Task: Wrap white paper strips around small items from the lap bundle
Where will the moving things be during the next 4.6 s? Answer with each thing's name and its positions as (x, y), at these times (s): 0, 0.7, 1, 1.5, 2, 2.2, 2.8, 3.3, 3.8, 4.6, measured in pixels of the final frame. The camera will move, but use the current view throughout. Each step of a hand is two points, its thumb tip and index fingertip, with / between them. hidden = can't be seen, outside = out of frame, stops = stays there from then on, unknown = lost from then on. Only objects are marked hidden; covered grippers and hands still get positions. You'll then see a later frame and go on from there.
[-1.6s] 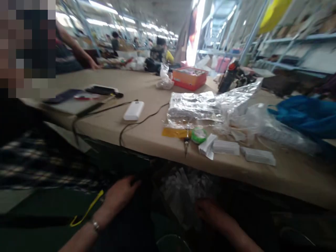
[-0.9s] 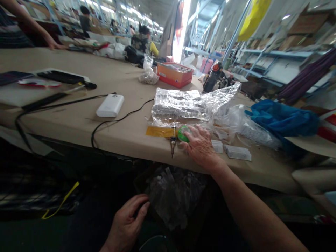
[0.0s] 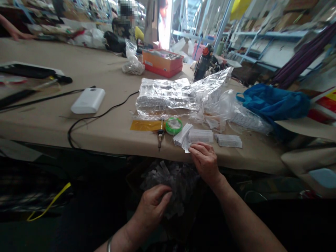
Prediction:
white paper label strip: (186, 145) (184, 170) (180, 181) (181, 179) (178, 181) (179, 181) (176, 179) (173, 185) stops
white paper label strip: hidden hidden hidden (202, 155) (177, 186) (178, 186) hidden hidden hidden hidden
white paper label strip: hidden hidden hidden hidden hidden hidden hidden (231, 150) (172, 185) hidden
left hand: (171, 193)/(173, 195) (188, 165)/(190, 165) (186, 171)/(186, 171) (184, 171)/(188, 170) (184, 171)/(186, 171) (185, 172)/(187, 172) (181, 172)/(181, 170) (179, 175)/(179, 173) (181, 176)/(182, 176) (176, 176)/(178, 177)
right hand: (192, 151)/(187, 150) (197, 173)/(191, 165) (197, 152)/(198, 142) (204, 161)/(199, 161) (183, 187)/(178, 188) (184, 188)/(179, 190) (212, 160)/(214, 148) (234, 158)/(229, 154) (177, 193)/(170, 194) (178, 198)/(170, 197)

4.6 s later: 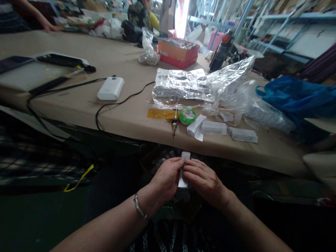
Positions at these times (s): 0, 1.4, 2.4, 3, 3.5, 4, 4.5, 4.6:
white paper label strip: (184, 170) (187, 188) (180, 182) (172, 170) (174, 174) (175, 175) (173, 171) (171, 165)
left hand: (189, 161)/(190, 162) (197, 181)/(197, 189) (191, 174)/(190, 179) (177, 162)/(181, 161) (179, 165)/(182, 165) (182, 167)/(184, 169) (181, 165)/(183, 171) (179, 161)/(181, 167)
right hand: (189, 179)/(182, 178) (193, 182)/(187, 174) (188, 172)/(184, 162) (178, 189)/(187, 155) (175, 192)/(184, 162) (186, 167)/(185, 159) (176, 157)/(179, 162) (175, 155)/(178, 160)

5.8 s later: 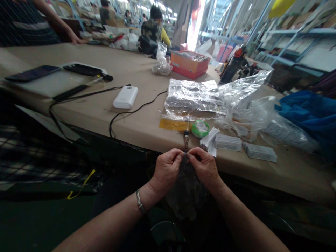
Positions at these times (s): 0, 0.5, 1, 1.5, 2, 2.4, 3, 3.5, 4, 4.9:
white paper label strip: hidden hidden hidden (216, 153) (203, 177) (203, 179) (206, 181) (203, 181) (202, 183) (200, 186)
white paper label strip: hidden hidden hidden hidden hidden (229, 154) (204, 185) hidden hidden hidden
white paper label strip: hidden hidden hidden hidden hidden hidden hidden hidden (264, 160) (268, 151)
left hand: (184, 155)/(186, 159) (184, 152)/(187, 156) (179, 165)/(182, 161) (203, 170)/(204, 175) (209, 170)/(209, 171) (208, 170)/(210, 172) (214, 174)/(217, 173) (208, 173)/(209, 173) (209, 176)/(209, 176) (208, 178)/(206, 178)
right hand: (188, 155)/(188, 158) (188, 153)/(188, 157) (214, 160)/(211, 159) (221, 163)/(215, 162) (222, 159)/(224, 147) (233, 161)/(228, 158) (211, 189)/(206, 190) (246, 167)/(258, 153) (263, 169)/(259, 168) (272, 160)/(269, 160)

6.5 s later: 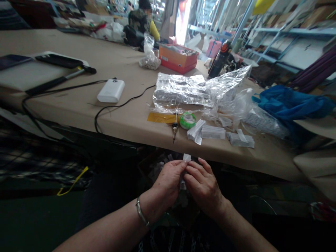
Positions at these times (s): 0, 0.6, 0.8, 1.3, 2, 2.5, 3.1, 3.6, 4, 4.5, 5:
white paper label strip: (184, 170) (185, 176) (188, 184) (187, 188) (182, 183) (180, 183) (177, 182) (178, 187) (177, 183) (173, 173) (173, 156)
left hand: (192, 161)/(193, 166) (189, 165)/(194, 168) (195, 172)/(199, 174) (198, 178)/(198, 181) (192, 175)/(191, 179) (191, 174)/(190, 180) (189, 176)/(188, 179) (191, 178)/(190, 184) (187, 174)/(186, 182) (182, 166)/(182, 175) (172, 152)/(174, 154)
right hand: (189, 177)/(184, 179) (195, 169)/(191, 159) (196, 179)/(180, 166) (193, 181)/(182, 177) (188, 170)/(182, 162) (187, 169)/(186, 166) (184, 171)/(179, 160) (186, 180)/(177, 170) (183, 173)/(178, 164) (178, 161)/(179, 163) (175, 150)/(176, 154)

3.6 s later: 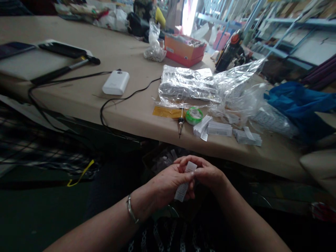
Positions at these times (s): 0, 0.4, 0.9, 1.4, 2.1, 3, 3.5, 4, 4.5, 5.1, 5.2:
white paper label strip: (185, 181) (183, 178) (179, 168) (179, 151) (179, 145) (179, 147) hidden hidden hidden hidden hidden
white paper label strip: hidden hidden hidden hidden hidden hidden (203, 131) (207, 139) (198, 158) (198, 164) (199, 163)
white paper label strip: hidden hidden hidden hidden hidden hidden hidden hidden hidden (224, 142) (209, 155)
left hand: (197, 174)/(196, 179) (194, 169)/(192, 177) (189, 162)/(188, 170) (178, 147)/(180, 149) (177, 140)/(180, 144) (178, 144)/(180, 148) (172, 151)/(176, 148) (208, 148)/(208, 152) (206, 151)/(205, 153) (205, 155)/(208, 157) (207, 156)/(210, 156)
right hand: (193, 175)/(183, 165) (190, 168)/(184, 159) (184, 156)/(185, 158) (182, 145)/(182, 149) (183, 140)/(181, 143) (183, 145)/(181, 145) (207, 141)/(204, 138) (211, 146)/(208, 146) (218, 141)/(217, 131) (225, 148)/(219, 147) (215, 159)/(209, 158)

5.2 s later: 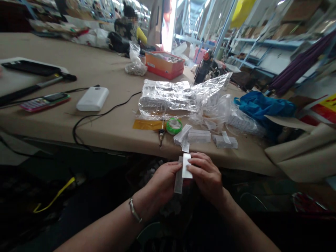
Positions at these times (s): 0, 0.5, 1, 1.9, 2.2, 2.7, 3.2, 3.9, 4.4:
white paper label strip: (179, 175) (178, 176) (175, 183) (166, 175) (164, 171) (164, 172) (171, 195) (164, 191) (162, 189)
white paper label strip: (187, 166) (177, 180) hidden hidden hidden hidden hidden hidden hidden
white paper label strip: hidden hidden (225, 136) (169, 169) (167, 167) hidden hidden hidden hidden
left hand: (186, 167)/(190, 166) (184, 168)/(186, 167) (184, 173)/(183, 173) (168, 169)/(168, 167) (168, 167)/(170, 167) (170, 170)/(172, 169) (180, 181)/(183, 189) (175, 180)/(176, 183) (171, 175)/(174, 181)
right hand: (193, 169)/(188, 169) (183, 180)/(178, 179) (230, 144)/(226, 138) (173, 189)/(166, 191) (170, 192)/(163, 193) (166, 199)/(161, 190) (179, 189)/(167, 178) (171, 178)/(168, 167) (170, 176)/(167, 163)

